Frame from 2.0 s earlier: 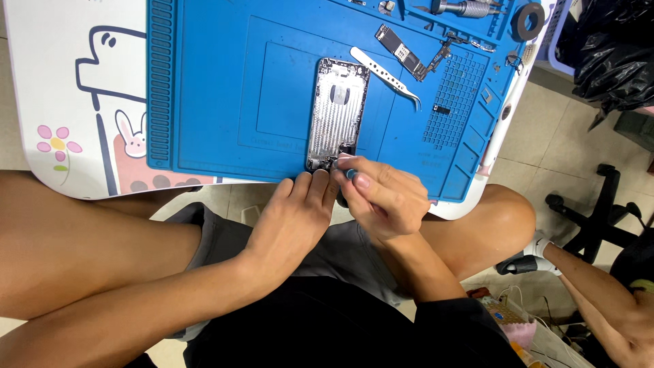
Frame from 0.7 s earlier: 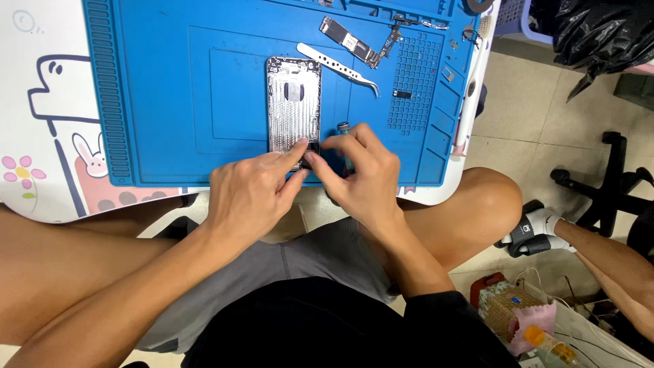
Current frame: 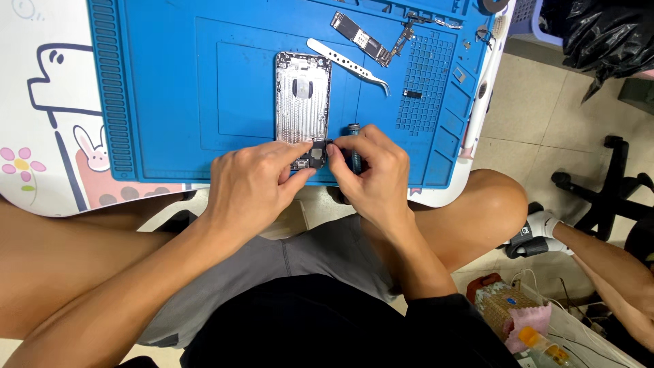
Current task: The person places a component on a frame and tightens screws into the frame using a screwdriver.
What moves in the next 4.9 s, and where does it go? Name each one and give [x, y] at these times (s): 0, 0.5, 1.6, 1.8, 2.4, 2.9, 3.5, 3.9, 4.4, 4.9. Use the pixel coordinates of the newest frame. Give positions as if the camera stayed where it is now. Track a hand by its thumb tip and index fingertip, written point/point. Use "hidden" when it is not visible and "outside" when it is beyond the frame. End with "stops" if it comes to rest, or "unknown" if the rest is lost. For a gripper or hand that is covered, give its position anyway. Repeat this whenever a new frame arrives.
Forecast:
blue precision screwdriver: [355, 151] [355, 151] [355, 151] [355, 151] [509, 120] [494, 107] [496, 113] [402, 126] [385, 130] [393, 137]
left hand: [304, 175]/[309, 151] [303, 174]/[311, 149] [301, 172]/[310, 156] [301, 172]/[308, 160] [308, 168]/[312, 149] [311, 165]/[313, 143] [313, 167]/[314, 141] [322, 169]/[335, 140] [331, 171]/[341, 156] [333, 174]/[337, 162]
right hand: [333, 143]/[333, 150] [333, 144]/[330, 147] [328, 147]/[325, 148] [327, 147]/[326, 147] [527, 119]/[563, 124] [512, 109]/[551, 98] [515, 115]/[554, 103] [423, 121]/[441, 96] [405, 126]/[422, 96] [415, 135]/[438, 104]

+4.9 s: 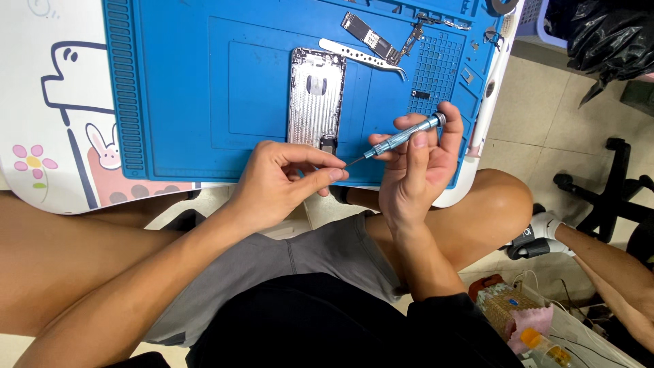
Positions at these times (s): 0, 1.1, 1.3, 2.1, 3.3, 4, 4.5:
blue precision screwdriver: [399, 139] [400, 166] [401, 171] [401, 167] stops
right hand: [422, 138]/[444, 107] [424, 173]/[463, 159] [422, 182]/[463, 168] [413, 174]/[461, 161] [418, 166]/[462, 152] stops

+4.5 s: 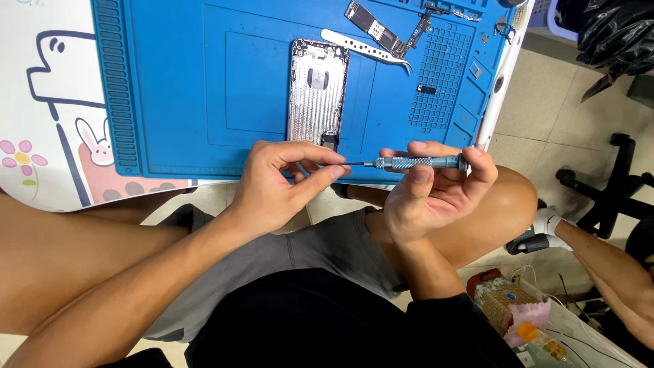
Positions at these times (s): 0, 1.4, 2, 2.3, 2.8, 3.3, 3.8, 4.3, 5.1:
blue precision screwdriver: [407, 163] [420, 161] [380, 163] [370, 160] [368, 160] [364, 161] [376, 162] [393, 157] [401, 155]
left hand: [342, 172]/[346, 161] [335, 168]/[341, 154] [316, 157]/[323, 150] [317, 157]/[320, 151] [315, 155]/[320, 151] [316, 156]/[321, 151] [325, 164]/[330, 155] [341, 170]/[338, 167] [344, 169]/[344, 162]
right hand: [426, 167]/[471, 152] [442, 167]/[487, 145] [389, 167]/[421, 150] [378, 162]/[407, 149] [375, 159]/[400, 146] [373, 158]/[393, 151] [389, 166]/[422, 148] [409, 154]/[443, 131] [423, 153]/[456, 132]

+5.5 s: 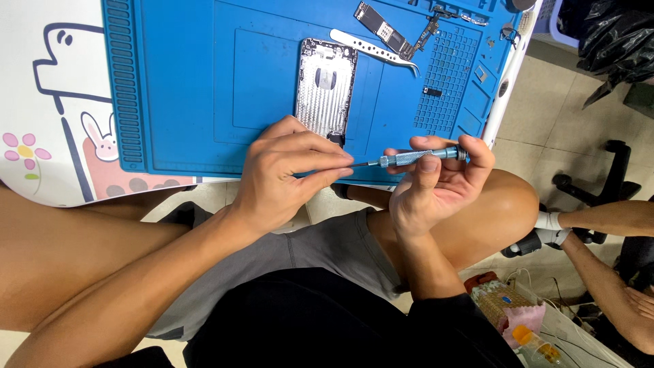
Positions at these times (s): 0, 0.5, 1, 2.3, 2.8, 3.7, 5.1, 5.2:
blue precision screwdriver: [411, 157] [410, 161] [410, 164] [411, 159] [425, 155] [380, 168] [376, 171] [375, 171]
left hand: [353, 170]/[353, 160] [354, 169]/[353, 160] [352, 169]/[351, 162] [353, 168]/[349, 161] [333, 159]/[334, 146] [322, 159]/[330, 153] stops
right hand: [432, 158]/[463, 141] [433, 162]/[464, 149] [429, 167]/[462, 153] [409, 166]/[463, 152] [432, 159]/[482, 154] [387, 173]/[418, 175] [380, 173]/[407, 181] [380, 174]/[405, 182]

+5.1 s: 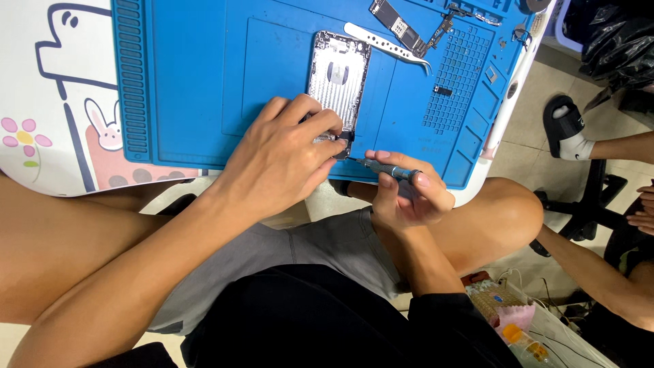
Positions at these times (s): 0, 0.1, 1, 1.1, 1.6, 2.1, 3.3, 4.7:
blue precision screwdriver: [386, 169] [386, 169] [387, 169] [387, 169] [395, 163] [410, 156] [418, 158] [427, 157]
left hand: [330, 150]/[338, 148] [331, 153]/[338, 147] [330, 154]/[338, 147] [331, 152]/[338, 148] [329, 151]/[340, 145] [354, 163]/[351, 158] [361, 159]/[357, 158] [357, 170]/[360, 141]
right hand: [390, 171]/[419, 180] [390, 172]/[418, 180] [390, 171]/[419, 180] [391, 172]/[419, 180] [404, 171]/[439, 168] [422, 159]/[461, 151] [434, 164]/[474, 157] [414, 160]/[484, 159]

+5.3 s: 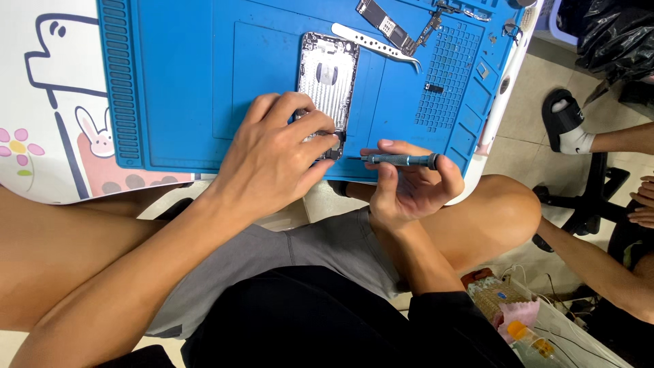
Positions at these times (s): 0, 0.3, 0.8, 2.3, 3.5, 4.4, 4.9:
blue precision screwdriver: [395, 159] [381, 164] [377, 165] [370, 169] [366, 166] [360, 171] [366, 168]
right hand: [390, 164]/[441, 161] [375, 166]/[416, 173] [369, 166]/[408, 174] [362, 167]/[394, 179] [377, 171]/[388, 169] [354, 171]/[379, 180] [357, 168]/[387, 172]

